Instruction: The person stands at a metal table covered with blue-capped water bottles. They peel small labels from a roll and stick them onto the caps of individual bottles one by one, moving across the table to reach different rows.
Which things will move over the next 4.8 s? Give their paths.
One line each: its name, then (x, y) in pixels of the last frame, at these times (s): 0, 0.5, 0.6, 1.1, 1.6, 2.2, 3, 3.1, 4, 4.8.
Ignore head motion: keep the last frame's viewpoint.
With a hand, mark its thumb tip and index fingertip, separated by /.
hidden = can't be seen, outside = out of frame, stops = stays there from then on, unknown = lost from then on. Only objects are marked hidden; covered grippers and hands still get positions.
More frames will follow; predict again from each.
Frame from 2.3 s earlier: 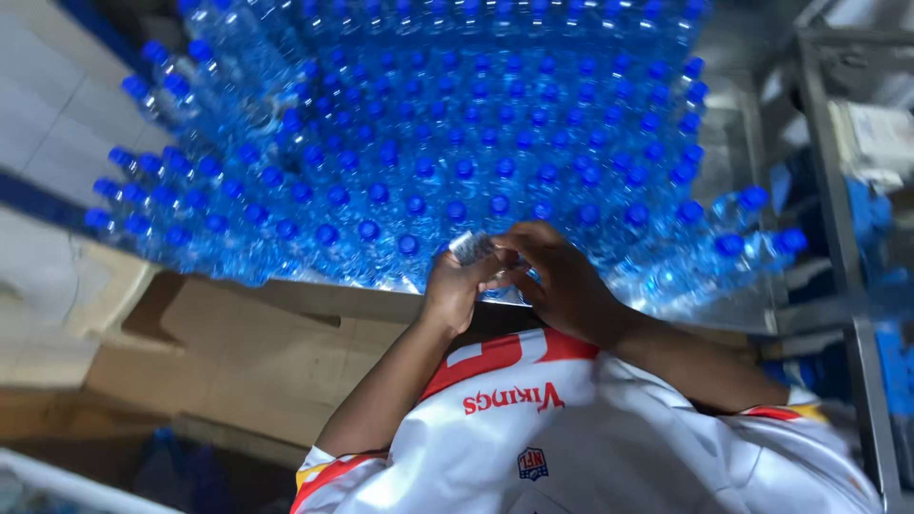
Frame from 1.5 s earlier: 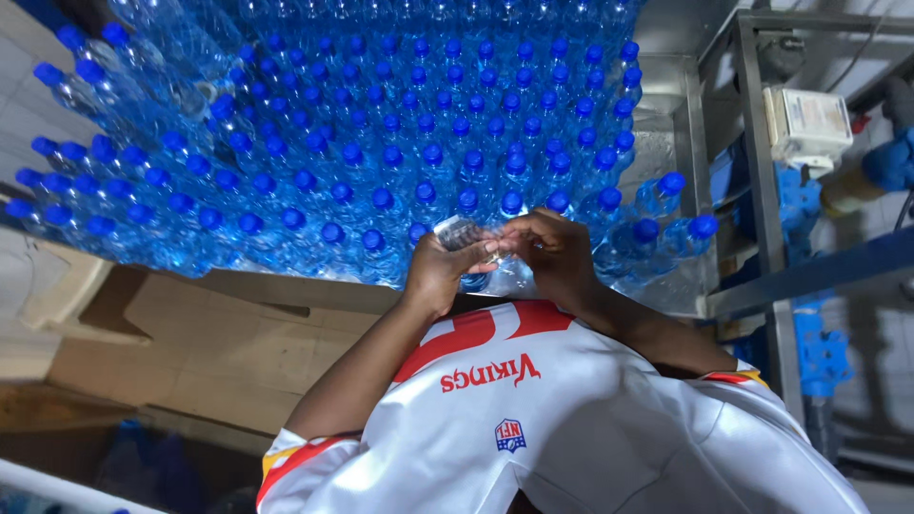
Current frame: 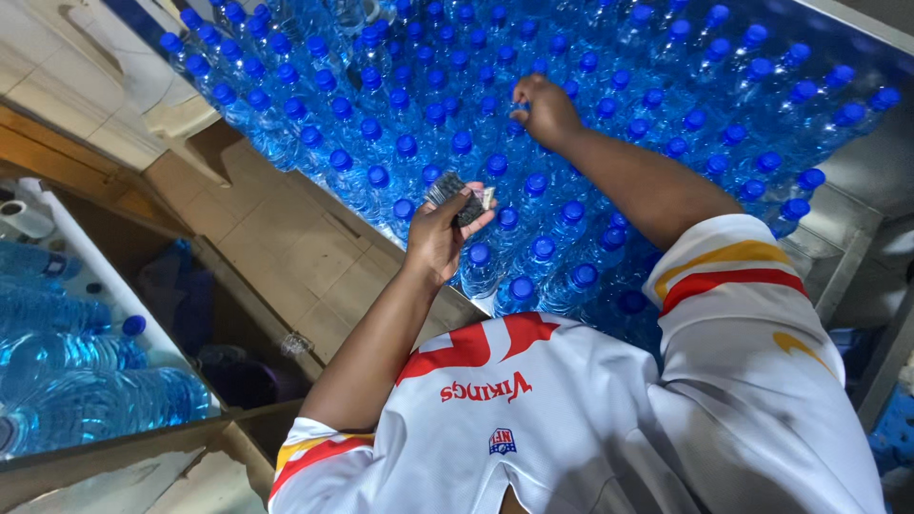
stack of clear plastic cap seals: (456, 197) (459, 194) (454, 192) (438, 169) (449, 160) (437, 165) (436, 186) (436, 186) (454, 171) (464, 175)
single clear cap seal: (520, 110) (515, 132) (514, 129) (464, 135) (487, 148) (515, 122) hidden hidden hidden hidden
left hand: (468, 193)/(481, 190) (478, 186)/(482, 180) (470, 187)/(477, 181) (468, 162)/(464, 148) (486, 167)/(478, 154) (469, 167)/(465, 163) (467, 183)/(465, 182) (469, 182)/(466, 181) (488, 175)/(487, 169) (497, 181)/(493, 182)
right hand: (495, 112)/(498, 99) (505, 137)/(497, 122) (503, 139)/(494, 119) (470, 141)/(467, 123) (491, 148)/(489, 146) (508, 116)/(495, 119) (494, 139)/(487, 102) (498, 142)/(489, 99) (498, 163)/(497, 163) (520, 174)/(514, 177)

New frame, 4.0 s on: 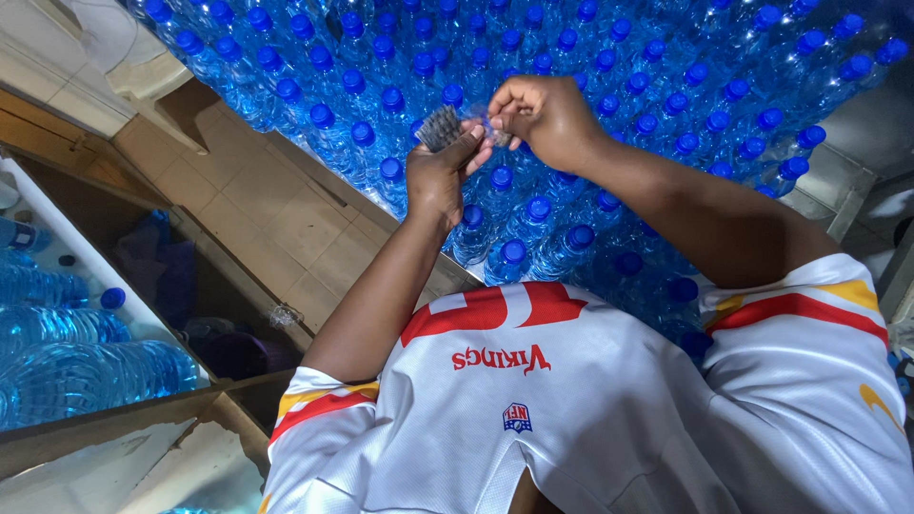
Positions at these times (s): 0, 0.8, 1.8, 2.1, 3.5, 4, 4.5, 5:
stack of clear plastic cap seals: (444, 131) (455, 137) (453, 144) (463, 146) (468, 151) (460, 158) (455, 159) (450, 163)
single clear cap seal: (493, 128) (503, 135) (559, 87) hidden hidden hidden hidden hidden
single clear cap seal: hidden hidden hidden hidden (509, 139) (556, 51) (551, 54) (546, 56)
left hand: (480, 135)/(479, 129) (489, 142)/(486, 144) (461, 146)/(480, 139) (473, 147)/(489, 139) (501, 152)/(500, 149) (480, 149)/(480, 143) (470, 159)/(478, 149) (466, 162)/(475, 149)
right hand: (490, 122)/(490, 122) (514, 133)/(508, 136) (535, 94)/(535, 78) (526, 85)/(519, 82) (511, 146)/(515, 136) (528, 45)/(521, 36) (523, 51)/(523, 53) (525, 52)/(519, 50)

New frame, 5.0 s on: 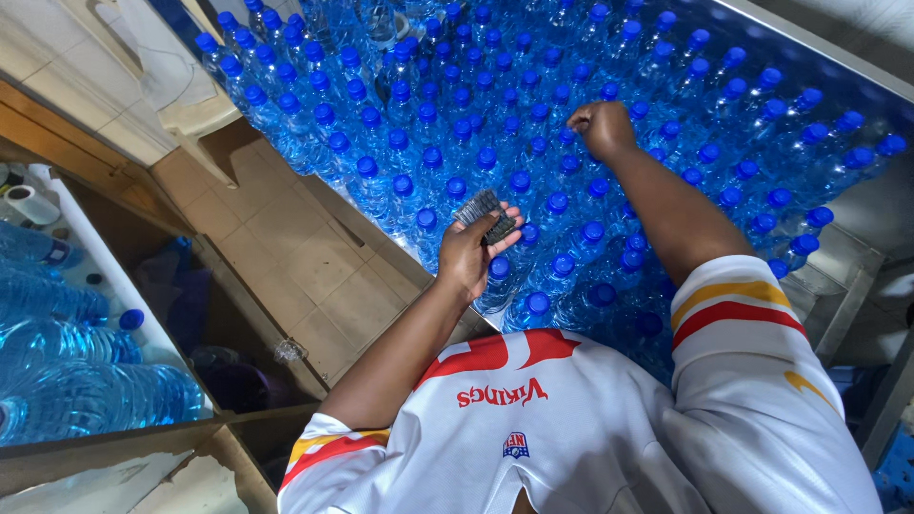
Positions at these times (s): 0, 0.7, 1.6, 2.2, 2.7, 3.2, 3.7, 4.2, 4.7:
stack of clear plastic cap seals: (486, 216) (483, 217) (488, 242) (476, 283) (483, 263) (487, 247) (488, 232) (482, 239) (479, 241)
single clear cap seal: hidden hidden hidden hidden (514, 285) (531, 274) (586, 181) (608, 141) hidden
left hand: (501, 216)/(509, 205) (496, 221)/(504, 209) (510, 269)/(516, 254) (500, 321)/(509, 307) (508, 294)/(513, 286) (515, 274)/(519, 268) (509, 243)/(514, 235) (493, 237)/(508, 233) (489, 236)/(505, 233)
right hand: (558, 124)/(553, 121) (588, 147)/(553, 120) (502, 282)/(516, 247) (502, 313)/(508, 305) (509, 299)/(517, 291) (528, 286)/(536, 274) (586, 185)/(571, 184) (591, 138)/(594, 129) (594, 147)/(586, 139)

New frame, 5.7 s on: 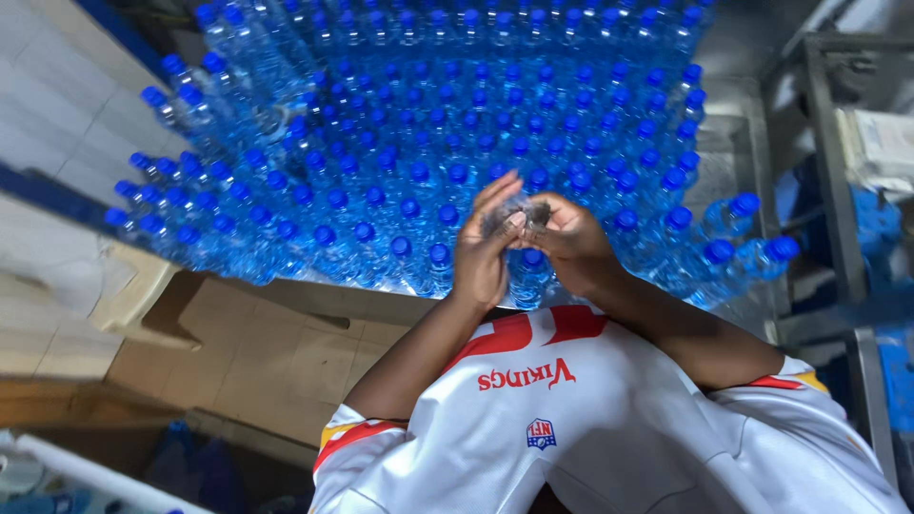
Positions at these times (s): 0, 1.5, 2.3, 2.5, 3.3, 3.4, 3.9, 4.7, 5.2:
stack of clear plastic cap seals: (520, 217) (636, 166) (602, 153) (597, 160) (610, 188) (608, 186) (609, 189) (614, 164) (624, 159)
single clear cap seal: hidden (610, 158) (551, 136) (451, 73) hidden hidden hidden hidden hidden
left hand: (522, 222)/(512, 185) (608, 169)/(611, 155) (537, 143)/(536, 138) (457, 77)/(462, 80) (493, 70)/(492, 64) (496, 58)/(498, 72) (505, 94)/(501, 73) (590, 164)/(596, 147) (598, 151)/(586, 140)
right hand: (516, 234)/(518, 218) (633, 168)/(637, 159) (597, 156)/(600, 142) (597, 164)/(595, 151) (610, 188)/(614, 181) (606, 188)/(612, 181) (606, 190)/(611, 179) (609, 163)/(619, 159) (603, 155)/(619, 152)

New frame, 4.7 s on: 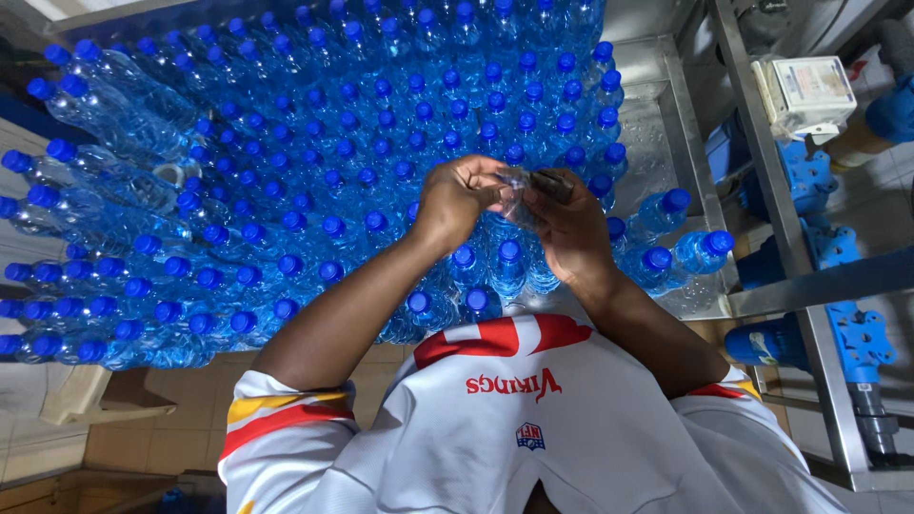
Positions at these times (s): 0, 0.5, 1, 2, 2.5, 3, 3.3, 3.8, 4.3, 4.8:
stack of clear plastic cap seals: (534, 193) (541, 192) (534, 192) (544, 195) (562, 227) (552, 223) (550, 222) (557, 224) (564, 213) (568, 214)
single clear cap seal: (511, 178) (515, 169) (511, 175) (449, 132) hidden hidden hidden hidden hidden hidden
left hand: (509, 196)/(511, 175) (512, 186)/(498, 174) (506, 193)/(505, 187) (447, 122)/(427, 142) (389, 81)/(352, 76) (400, 76)/(372, 76) (403, 82)/(380, 75) (409, 51)/(417, 46) (533, 213)/(538, 204) (544, 218)/(539, 213)
right hand: (528, 193)/(538, 185) (518, 192)/(535, 182) (521, 195)/(533, 182) (530, 197)/(541, 182) (550, 228)/(562, 214) (534, 223)/(546, 214) (531, 224)/(542, 215) (544, 222)/(558, 210) (544, 217)/(561, 204) (548, 214)/(563, 199)

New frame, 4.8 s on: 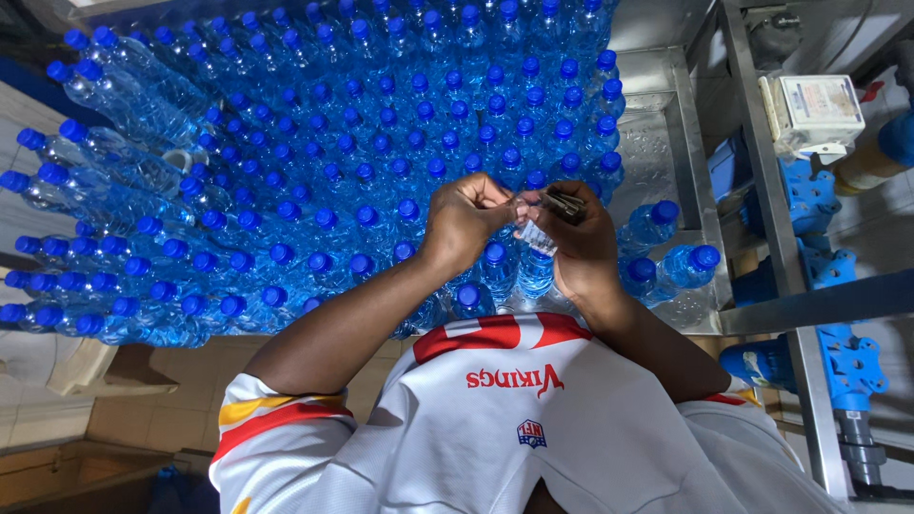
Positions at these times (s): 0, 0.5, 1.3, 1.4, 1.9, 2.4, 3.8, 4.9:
stack of clear plastic cap seals: (551, 217) (550, 218) (544, 226) (544, 231) (538, 249) (537, 250) (561, 253) (537, 255)
single clear cap seal: (517, 206) (521, 191) (405, 68) hidden hidden hidden hidden hidden
left hand: (525, 219)/(521, 214) (512, 203)/(489, 201) (408, 57)/(407, 75) (371, 29)/(376, 52) (402, 60)/(421, 72) (413, 67)/(417, 65) (415, 81)/(416, 58) (372, 45)/(388, 66)
right hand: (531, 215)/(547, 201) (529, 215)/(546, 206) (525, 227)/(539, 212) (527, 231)/(537, 222) (516, 250)/(526, 245) (514, 249)/(525, 244) (551, 255)/(557, 236) (523, 258)/(525, 248)

